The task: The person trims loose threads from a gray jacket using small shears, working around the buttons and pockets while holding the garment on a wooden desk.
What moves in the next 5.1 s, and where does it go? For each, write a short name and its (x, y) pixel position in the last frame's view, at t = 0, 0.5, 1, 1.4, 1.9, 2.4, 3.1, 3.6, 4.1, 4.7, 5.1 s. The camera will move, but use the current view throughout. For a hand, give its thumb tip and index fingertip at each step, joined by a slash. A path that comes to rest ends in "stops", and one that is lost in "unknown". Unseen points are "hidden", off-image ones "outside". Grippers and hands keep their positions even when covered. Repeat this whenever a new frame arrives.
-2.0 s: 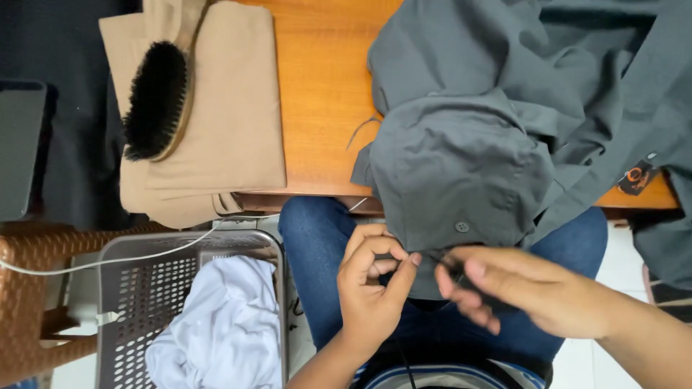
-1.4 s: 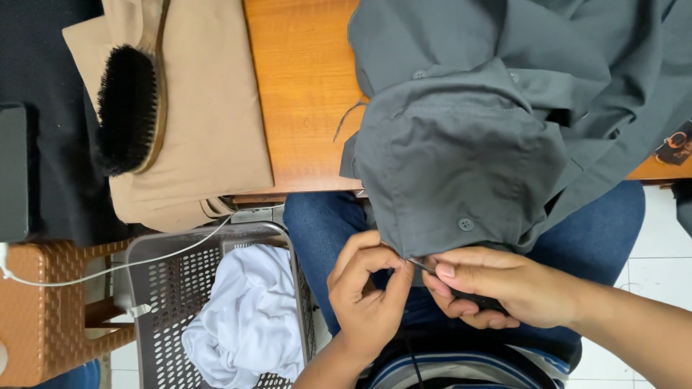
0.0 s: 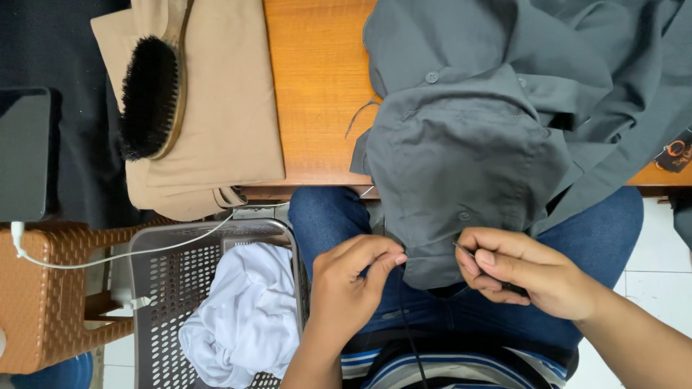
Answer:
gray jacket: (508, 119) (501, 118) (494, 120) (494, 120) (511, 115) (527, 115) (540, 116) (551, 105) (544, 110) stops
small black thread shears: (492, 276) (430, 284) (416, 265) (412, 263) (506, 313) (481, 300) (518, 315) (535, 247) (520, 229) (519, 218) (522, 217)
left hand: (399, 250)/(399, 259) (390, 257)/(386, 260) (389, 264)/(380, 267) (382, 263)/(378, 270) (387, 285)/(378, 258) (399, 271)/(383, 278) (443, 223)/(430, 190) (458, 237)/(454, 209) (447, 221)/(450, 205) (439, 217)/(429, 192) (445, 230)/(442, 204)
right hand: (475, 254)/(474, 278) (434, 300)/(438, 290) (418, 280)/(431, 269) (412, 277)/(429, 270) (444, 319)/(508, 298) (467, 269)/(476, 271) (486, 269)/(503, 296) (473, 233)/(517, 245) (470, 231)/(507, 233) (463, 233)/(507, 231) (469, 237)/(509, 233)

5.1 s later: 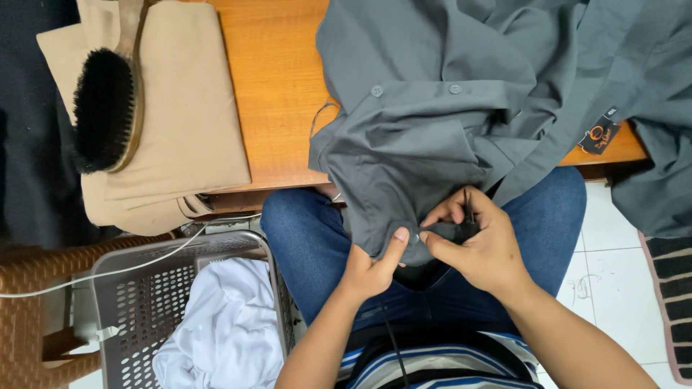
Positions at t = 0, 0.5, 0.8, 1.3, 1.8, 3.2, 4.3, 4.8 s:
gray jacket: (476, 113) (476, 111) (478, 112) (478, 111) (486, 108) (480, 101) (545, 75) (579, 76)
small black thread shears: (468, 212) (457, 216) (458, 220) (454, 268) (481, 279) (506, 223) (554, 222) (533, 240)
left hand: (404, 231)/(401, 207) (400, 220)/(391, 199) (397, 218)/(391, 202) (403, 225)/(396, 217) (424, 228)/(416, 231) (397, 222)/(387, 187) (379, 204)/(373, 172) (368, 247)/(309, 240)
right hand: (424, 235)/(458, 228) (419, 227)/(446, 225) (411, 229)/(446, 225) (418, 235)/(445, 269) (438, 236)/(472, 273) (458, 207)/(494, 230) (501, 208)/(537, 235) (490, 228)/(521, 250)

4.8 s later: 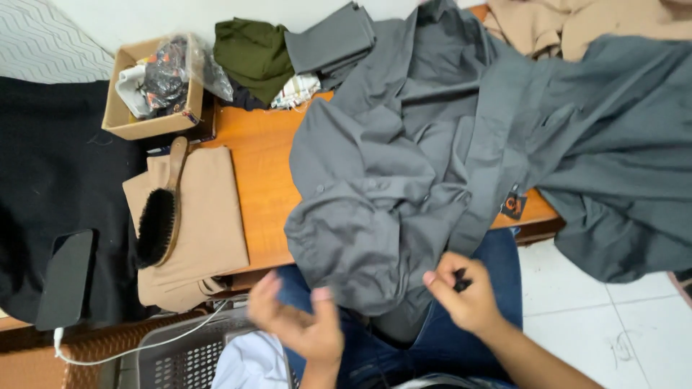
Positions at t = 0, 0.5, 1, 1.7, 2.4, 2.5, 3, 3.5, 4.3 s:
gray jacket: (454, 162) (435, 169) (395, 199) (372, 206) (374, 169) (371, 178) (355, 194) (371, 202) (377, 196)
small black thread shears: (461, 280) (468, 301) (417, 293) hidden hidden hidden hidden (408, 281) (431, 229)
left hand: (318, 290)/(274, 286) (218, 225)/(204, 226) (203, 337)/(199, 334) (213, 302)/(213, 319) (67, 236)/(77, 250) (116, 239)/(122, 258) (308, 256)/(296, 224) (323, 202)/(319, 212) (358, 244)/(351, 245)
right hand: (427, 273)/(453, 289) (434, 289)/(454, 310) (379, 300)/(418, 294) (426, 274)/(460, 264) (596, 122)/(574, 109) (518, 198)/(532, 203) (513, 186)/(535, 201) (380, 271)/(401, 281) (415, 234)/(433, 236)

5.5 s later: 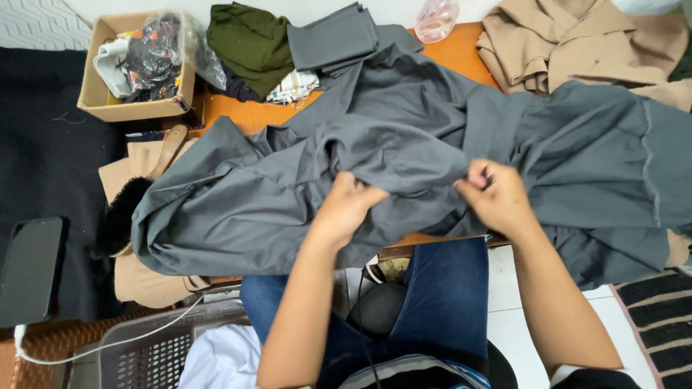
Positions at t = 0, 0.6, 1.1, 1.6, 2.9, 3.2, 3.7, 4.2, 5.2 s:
gray jacket: (416, 162) (398, 183) (352, 202) (361, 190) (366, 195) (374, 188) (373, 184) (370, 188) (389, 169)
small black thread shears: (487, 182) (455, 236) (417, 305) hidden (501, 299) (479, 291) (489, 263) (541, 316) (463, 250)
left hand: (395, 187)/(396, 164) (345, 352)/(325, 341) (388, 359)/(402, 338) (391, 332)/(398, 324) (417, 357)/(417, 368) (429, 354)/(429, 341) (379, 280)/(375, 284) (338, 281)/(325, 315) (359, 268)/(363, 281)
right hand: (458, 184)/(485, 188) (512, 127)/(533, 160) (392, 332)/(418, 304) (374, 383)/(395, 375) (463, 291)/(482, 293) (440, 295)/(477, 297) (454, 251)/(481, 271) (486, 308)/(530, 318) (433, 241)/(466, 258)

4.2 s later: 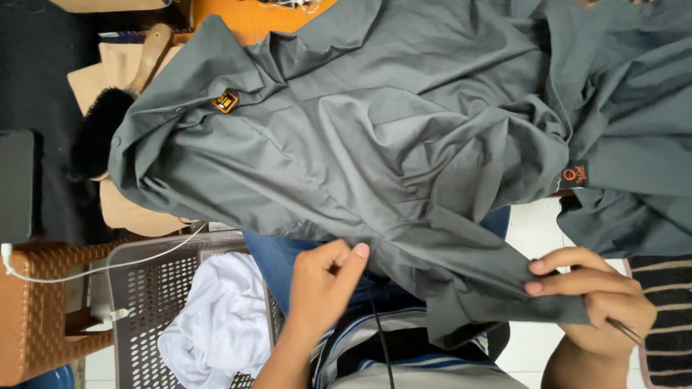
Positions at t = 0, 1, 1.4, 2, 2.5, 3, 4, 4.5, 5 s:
gray jacket: (416, 140) (442, 117) (485, 119) (482, 118) (476, 18) (486, 20) (500, 32) (488, 49) (484, 49)
small black thread shears: (622, 328) (522, 229) (601, 267) (568, 110) outside (516, 13) outside outside outside
left hand: (365, 250)/(346, 286) (389, 235)/(390, 249) (375, 241)/(391, 220) (443, 19)/outside (445, 11)/outside (440, 21)/(430, 24) (450, 12)/outside (437, 21)/(431, 6) (429, 40)/(413, 54)
right hand: (546, 307)/(602, 325) (483, 214)/(525, 240) (524, 228)/(585, 270) outside outside/(528, 13) outside/(511, 14) (466, 4)/outside outside outside/(482, 15)

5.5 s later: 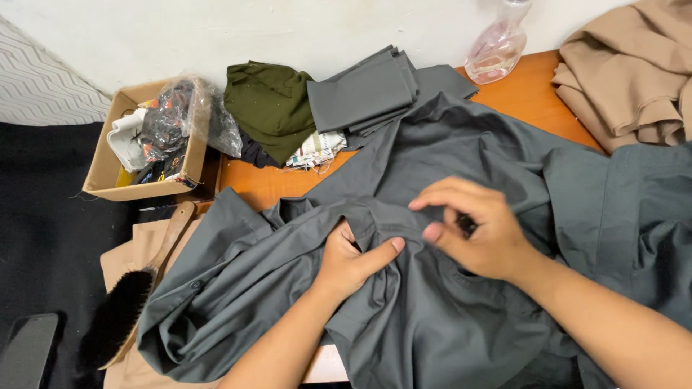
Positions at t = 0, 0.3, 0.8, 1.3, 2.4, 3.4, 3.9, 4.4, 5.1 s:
gray jacket: (449, 254) (444, 254) (439, 254) (440, 254) (438, 253) (440, 258) (443, 251) (434, 255) (436, 251)
small black thread shears: (465, 224) (458, 220) (451, 272) (450, 256) (456, 247) (462, 237) (502, 226) (454, 225) (475, 184)
left hand: (401, 239)/(396, 221) (385, 229)/(390, 226) (391, 233)/(397, 269) (393, 239)/(389, 276) (393, 255)/(406, 240) (403, 247)/(395, 256) (409, 254)/(382, 258) (378, 226)/(365, 194) (414, 368)/(460, 300)
right hand: (424, 218)/(421, 205) (418, 217)/(418, 220) (409, 239)/(400, 241) (422, 230)/(413, 246) (411, 240)/(410, 243) (419, 225)/(424, 226) (471, 221)/(475, 226) (430, 222)/(415, 231) (450, 174)/(446, 181)

